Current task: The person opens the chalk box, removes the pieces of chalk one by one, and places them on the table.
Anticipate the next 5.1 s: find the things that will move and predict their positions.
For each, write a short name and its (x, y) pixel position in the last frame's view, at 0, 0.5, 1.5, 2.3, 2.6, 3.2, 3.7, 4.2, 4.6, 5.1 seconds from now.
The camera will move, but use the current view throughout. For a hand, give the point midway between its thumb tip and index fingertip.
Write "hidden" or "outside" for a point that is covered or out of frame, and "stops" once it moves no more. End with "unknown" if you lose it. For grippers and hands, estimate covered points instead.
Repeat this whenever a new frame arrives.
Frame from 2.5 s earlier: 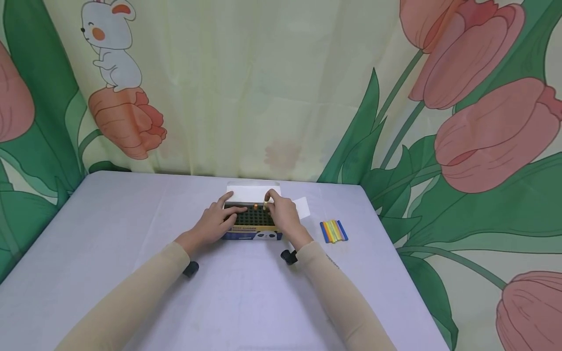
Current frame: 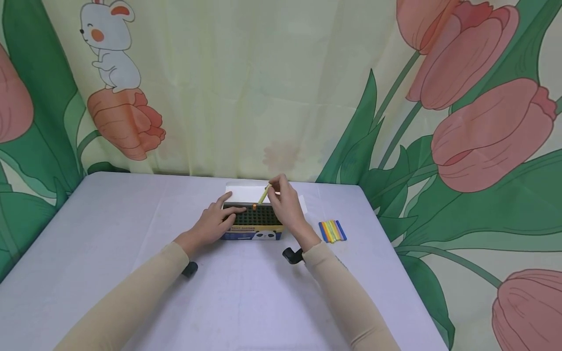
yellow chalk stick: (263, 195) (280, 194) (305, 204) (319, 215) (320, 225) (320, 232) stops
right hand: (271, 185) (282, 181) (308, 187) (320, 201) (321, 209) (322, 218) (321, 223) (320, 224) (320, 224) (324, 214)

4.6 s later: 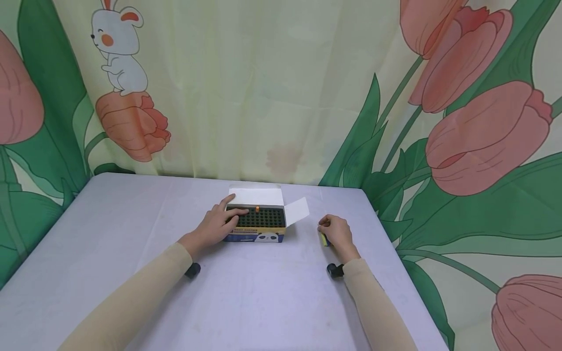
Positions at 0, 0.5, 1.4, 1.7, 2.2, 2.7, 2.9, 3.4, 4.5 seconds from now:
right hand: (323, 227) (327, 217) (291, 179) (271, 195) (259, 211) (259, 213) (259, 212) (260, 209) (261, 204)

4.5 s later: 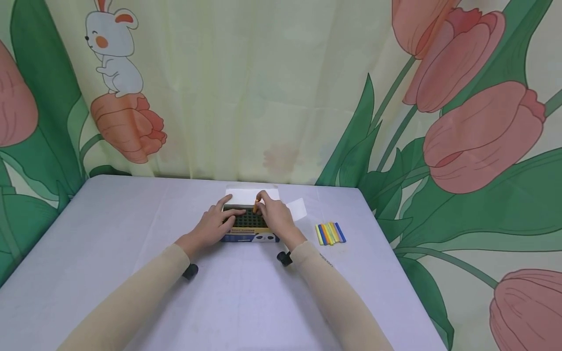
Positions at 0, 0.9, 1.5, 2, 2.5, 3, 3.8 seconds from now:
orange chalk stick: (256, 205) (260, 200) (280, 186) (301, 182) (317, 202) (315, 224) (317, 234)
right hand: (258, 203) (264, 195) (285, 180) (304, 173) (319, 192) (316, 213) (317, 225)

